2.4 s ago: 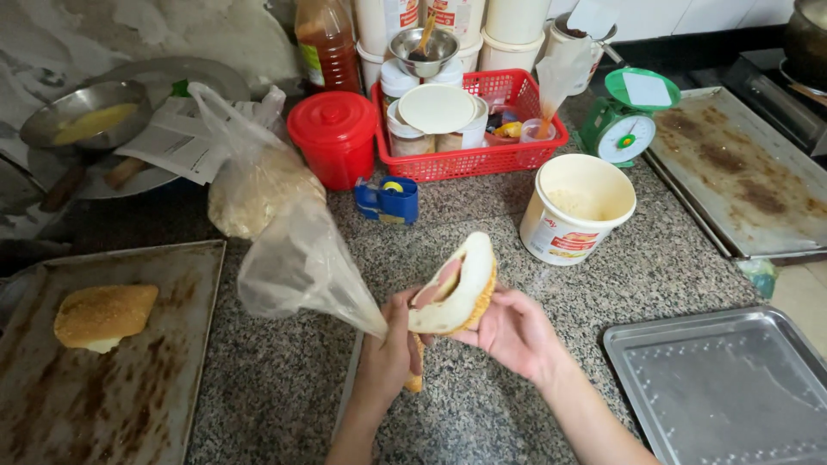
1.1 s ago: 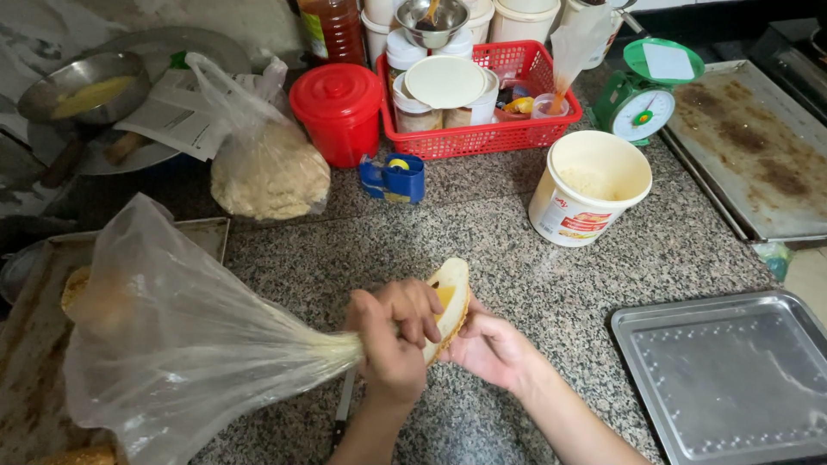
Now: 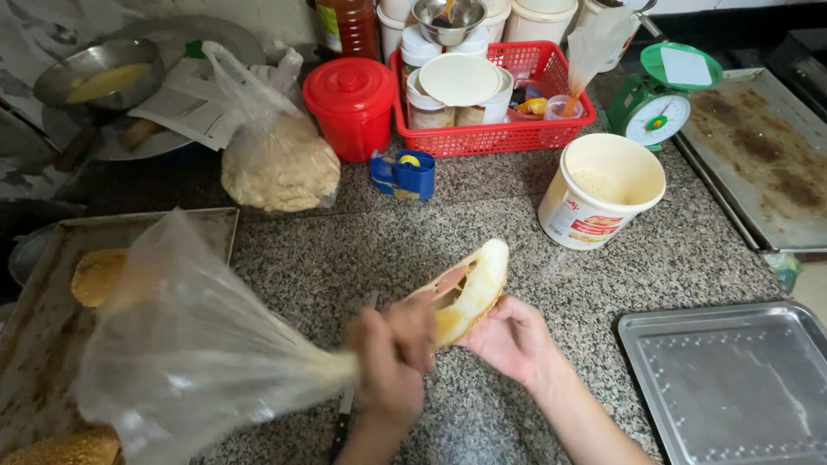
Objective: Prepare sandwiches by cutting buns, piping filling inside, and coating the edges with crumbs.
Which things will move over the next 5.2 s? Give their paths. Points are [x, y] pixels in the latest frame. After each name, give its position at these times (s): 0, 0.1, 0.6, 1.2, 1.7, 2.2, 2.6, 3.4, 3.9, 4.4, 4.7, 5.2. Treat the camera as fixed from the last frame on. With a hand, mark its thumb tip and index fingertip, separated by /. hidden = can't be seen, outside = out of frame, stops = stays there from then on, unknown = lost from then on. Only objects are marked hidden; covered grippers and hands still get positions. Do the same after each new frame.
clear piping bag with yellow filling: [271, 362] [265, 359] [237, 354] [211, 309] [309, 289] [326, 287] stops
triangular sesame bun half with ham: [465, 293] [467, 291] [470, 284] [477, 278] [490, 263] [470, 258] [420, 262] [384, 283] [435, 252] [560, 211] [564, 252] [558, 257]
white plastic tub of crumbs: [603, 191] [603, 191] [603, 191] [603, 191] [603, 191] [603, 191] [603, 191] [577, 200] [542, 249] [558, 264] [551, 268] [551, 268]
left hand: [376, 315]/[404, 359] [368, 310]/[395, 360] [338, 298]/[367, 343] [278, 258]/[318, 282] [308, 315]/[287, 311] [499, 295]/[436, 242] [450, 288]/[379, 252] [406, 313]/[324, 280] [451, 290]/[370, 236] [565, 251]/[544, 178] [574, 272]/[556, 223] [571, 267]/[548, 227]
right hand: [489, 313]/[453, 283] [494, 312]/[459, 280] [509, 302]/[463, 263] [519, 298]/[474, 256] [526, 273]/[480, 254] [514, 275]/[471, 256] [516, 345]/[506, 323] [611, 220]/[612, 223] [583, 258]/[593, 261] [602, 255]/[595, 275] [622, 256]/[618, 270] [628, 259]/[619, 270]

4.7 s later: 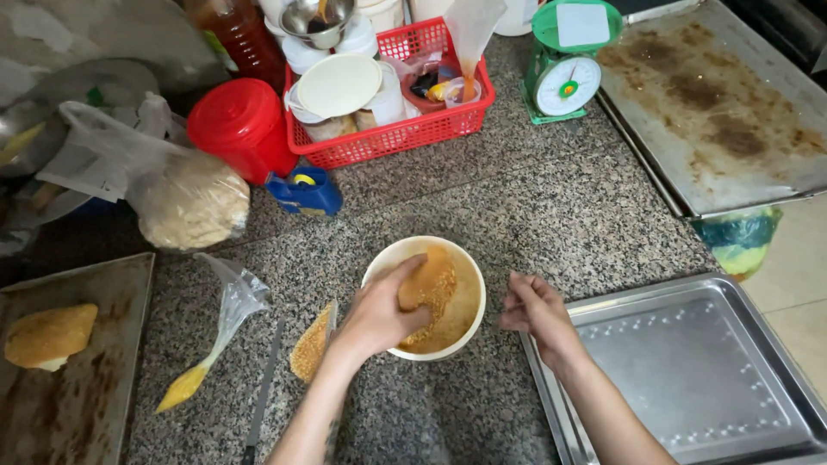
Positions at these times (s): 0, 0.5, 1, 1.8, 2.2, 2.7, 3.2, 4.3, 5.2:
triangular sesame bun half with ham: [426, 291] [427, 293] [432, 301] [376, 281] [374, 297] [365, 298] [393, 290] [547, 299] [567, 344]
left hand: [431, 315]/[423, 256] [434, 306]/[423, 257] [446, 317]/[433, 276] [360, 321]/[349, 235] [346, 326]/[342, 245] [342, 328]/[345, 248] [370, 331]/[379, 246] [538, 351]/[514, 288] [564, 377]/[549, 359]
right hand: [513, 275]/[513, 289] [524, 275]/[519, 286] [524, 271]/[518, 282] [491, 258]/[483, 246] [404, 285]/[394, 271] [391, 325]/[375, 311] [386, 347]/[367, 322] [596, 338]/[589, 313] [607, 332]/[608, 327]

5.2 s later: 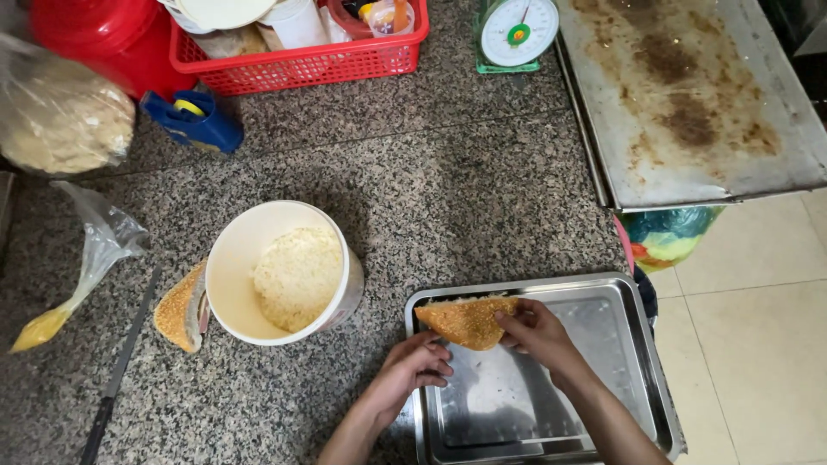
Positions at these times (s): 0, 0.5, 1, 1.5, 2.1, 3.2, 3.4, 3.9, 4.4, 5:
clear piping bag with yellow filling: [85, 278] [85, 278] [85, 278] [85, 278] [85, 278] [103, 281] outside outside outside outside
triangular sesame bun half with ham: [468, 320] [466, 313] [433, 331] stops
triangular sesame bun half with ham: [182, 309] [182, 309] [182, 309] [216, 307] [191, 311] [146, 302] [145, 302] [136, 329] [131, 335] [138, 313]
left hand: [439, 362]/[440, 337] [423, 370]/[429, 339] [168, 347]/[183, 348] [215, 282]/[210, 271] [169, 315]/[180, 276] [87, 318]/[86, 293] [18, 292]/[35, 283] outside outside outside
right hand: [502, 318]/[510, 310] [508, 308]/[522, 303] [362, 253]/[362, 275] [175, 337]/[182, 332] [212, 352]/[230, 348] [149, 316]/[157, 284] [156, 314]/[154, 290] [135, 354]/[132, 298] [125, 370]/[123, 311] [137, 346]/[133, 297]

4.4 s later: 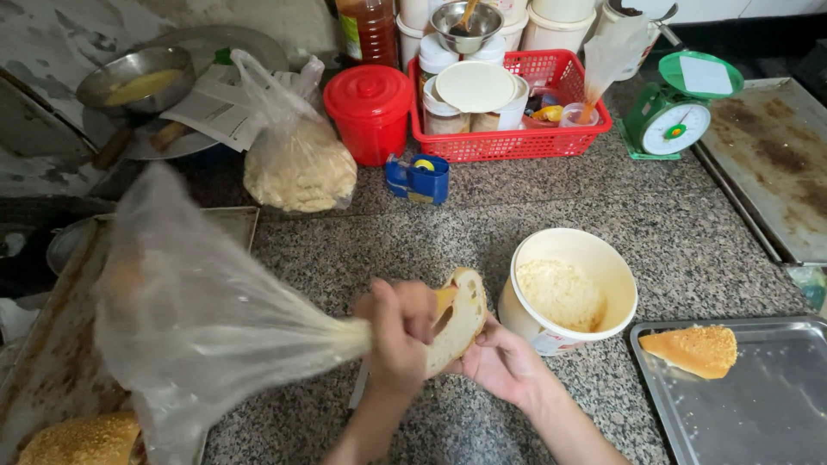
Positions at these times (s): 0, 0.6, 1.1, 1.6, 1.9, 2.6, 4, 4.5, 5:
clear piping bag with yellow filling: [278, 333] [260, 352] [258, 368] [185, 367] [177, 340] [333, 293] stops
triangular sesame bun half with ham: [456, 320] [459, 302] [452, 294] [453, 291] [449, 290] [442, 279] [555, 280] [558, 272] [560, 274]
left hand: [380, 288]/[408, 339] [359, 304]/[394, 351] [357, 329]/[387, 378] [278, 317]/[314, 361] [254, 292]/[291, 331] [433, 324]/[398, 263] [562, 312]/[546, 269] [569, 297]/[546, 256] [573, 299]/[548, 261]
right hand: [476, 344]/[450, 298] [486, 323]/[456, 287] [490, 311]/[460, 276] [489, 306]/[461, 274] [489, 307]/[458, 271] [482, 288]/[442, 268] [675, 279]/[645, 275] [674, 267]/[649, 268] [676, 265]/[649, 268]

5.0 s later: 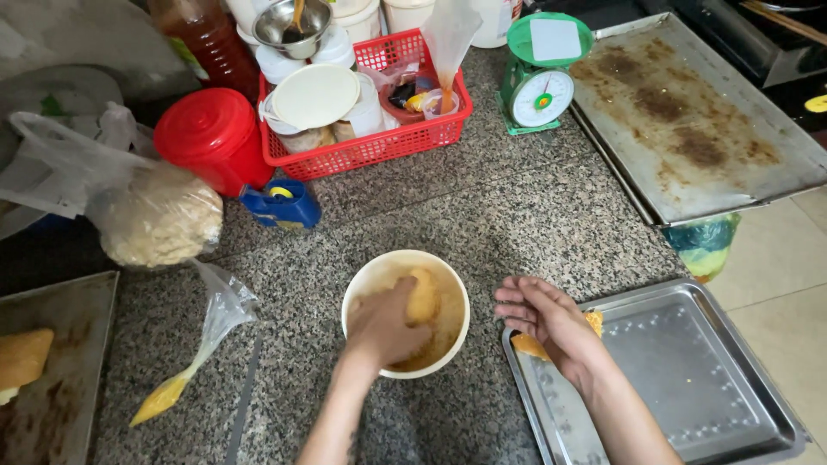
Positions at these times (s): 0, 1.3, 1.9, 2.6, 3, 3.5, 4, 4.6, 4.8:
triangular sesame bun half with ham: [420, 301] [339, 334] [355, 351] [362, 391] [365, 392] [367, 405] [497, 321] [696, 302] [680, 318]
white plastic tub of crumbs: [406, 314] [406, 314] [406, 314] [406, 314] [406, 314] [420, 328] [403, 312] stops
left hand: [428, 330]/[413, 286] [327, 377]/[311, 271] [336, 395]/[329, 295] [349, 440]/[334, 328] [334, 442]/[348, 339] [349, 457]/[345, 366] [511, 370]/[450, 296] [694, 354]/[663, 311] [673, 346]/[658, 328]
right hand: [522, 279]/[504, 281] [382, 360]/[369, 351] [456, 450]/[409, 369] outside [443, 424]/[429, 418] [461, 314]/[446, 304] [573, 347]/[550, 306] [747, 315]/[722, 302] [730, 320]/[713, 318]

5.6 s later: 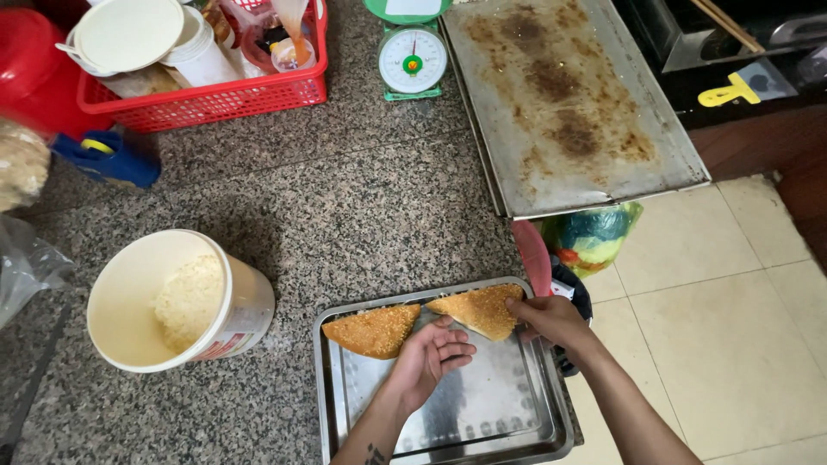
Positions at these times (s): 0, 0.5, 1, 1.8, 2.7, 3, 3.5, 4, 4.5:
triangular sesame bun half with ham: [479, 310] [462, 316] stops
whole sesame bun: outside outside outside outside outside outside [103, 373] [93, 380] [93, 380]
long black-handled knife: [26, 400] [26, 400] [26, 400] [26, 400] [26, 400] [26, 400] [26, 400] [33, 390] [55, 390]
left hand: [441, 326]/[456, 320] [301, 332]/[315, 330] outside outside outside outside [112, 337]/[139, 331] [14, 416]/[26, 403] [33, 450]/[27, 442]
right hand: [510, 305]/[515, 322] [422, 247]/[433, 276] [56, 311]/[51, 309] outside outside [128, 340]/[127, 335] [141, 350]/[164, 308] [129, 378]/[170, 337] [167, 384]/[175, 349]

